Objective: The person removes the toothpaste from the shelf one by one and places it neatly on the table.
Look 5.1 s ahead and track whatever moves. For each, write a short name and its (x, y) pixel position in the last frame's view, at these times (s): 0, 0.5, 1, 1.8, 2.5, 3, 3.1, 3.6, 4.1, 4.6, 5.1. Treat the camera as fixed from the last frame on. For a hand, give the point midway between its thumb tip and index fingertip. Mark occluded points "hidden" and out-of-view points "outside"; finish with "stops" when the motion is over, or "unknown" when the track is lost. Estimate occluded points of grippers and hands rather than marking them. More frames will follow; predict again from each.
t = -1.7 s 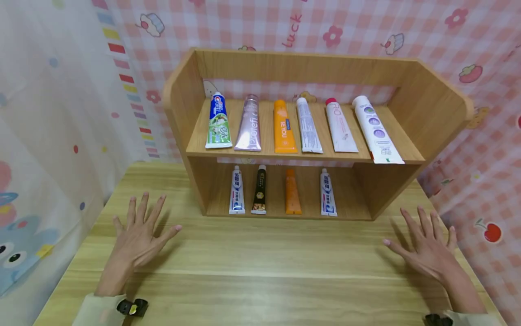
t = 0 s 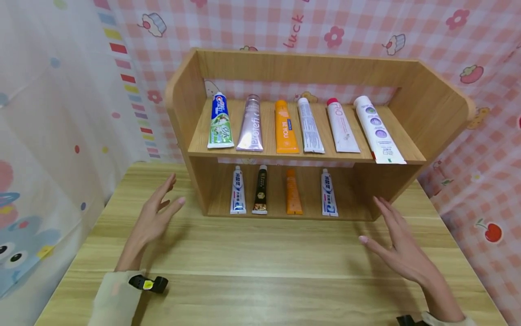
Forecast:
left hand: (181, 184) (188, 180) (198, 177) (204, 179) stops
right hand: (361, 215) (349, 204) (342, 196) (337, 183) (330, 180) (325, 180) (324, 181) (324, 181) (323, 186) stops

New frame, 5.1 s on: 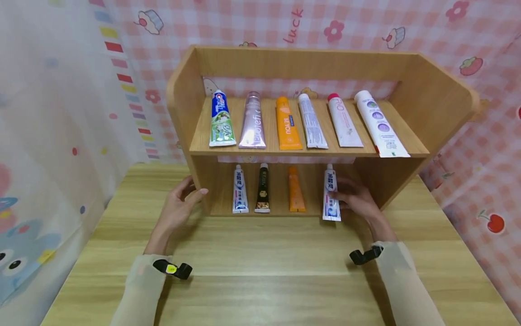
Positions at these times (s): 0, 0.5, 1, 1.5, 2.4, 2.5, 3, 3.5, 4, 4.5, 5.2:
white and blue toothpaste tube: (331, 194) (323, 201) (311, 210) (298, 216) (273, 230) (270, 232) (254, 241) (242, 247) (230, 250) (221, 252) (214, 252)
right hand: (326, 185) (320, 193) (308, 201) (295, 207) (270, 217) (266, 219) (253, 228) (242, 234) (230, 237) (222, 238) (217, 239)

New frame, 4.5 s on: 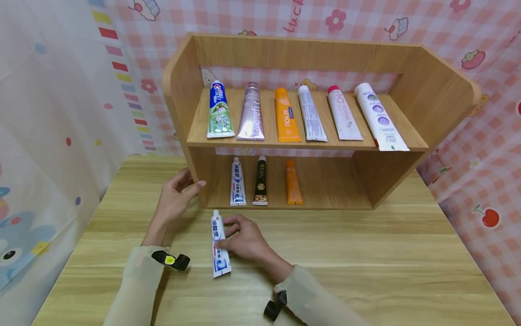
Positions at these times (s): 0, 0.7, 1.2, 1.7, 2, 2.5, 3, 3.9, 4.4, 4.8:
right hand: (220, 231) (215, 232) (216, 232) (217, 232) (218, 229) (223, 221) (230, 214) (253, 197) (269, 190) (278, 184)

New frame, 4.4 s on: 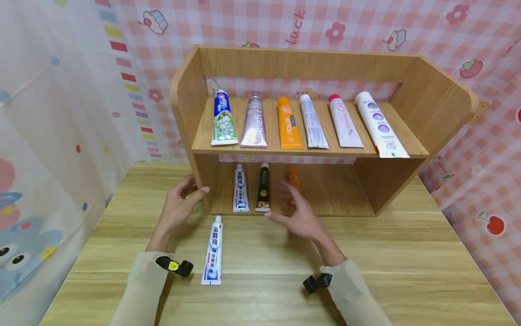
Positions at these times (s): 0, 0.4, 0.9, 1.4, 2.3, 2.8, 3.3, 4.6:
slim orange toothpaste tube: (294, 181) (294, 181) (294, 181) (294, 181) (295, 190) (294, 190) (296, 194) (293, 201)
right hand: (271, 196) (280, 190) (291, 186) (296, 181) (294, 184) (291, 185) (294, 187) (292, 193)

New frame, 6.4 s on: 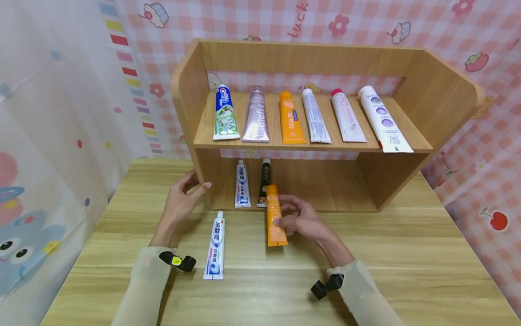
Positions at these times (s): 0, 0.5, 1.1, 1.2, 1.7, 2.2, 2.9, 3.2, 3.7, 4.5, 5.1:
slim orange toothpaste tube: (275, 216) (265, 222) (256, 230) (253, 231) (246, 239) (241, 242) stops
right hand: (274, 208) (266, 213) (255, 219) (254, 221) (246, 227) (242, 231) (240, 234) (240, 236) (240, 236) (242, 226) (253, 208)

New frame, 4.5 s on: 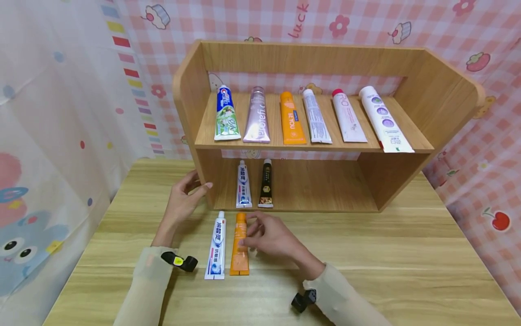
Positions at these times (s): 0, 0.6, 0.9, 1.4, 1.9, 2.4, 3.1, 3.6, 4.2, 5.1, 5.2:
right hand: (243, 227) (254, 208) (263, 198) (271, 189) (274, 183) (272, 178) (267, 176) (265, 181) stops

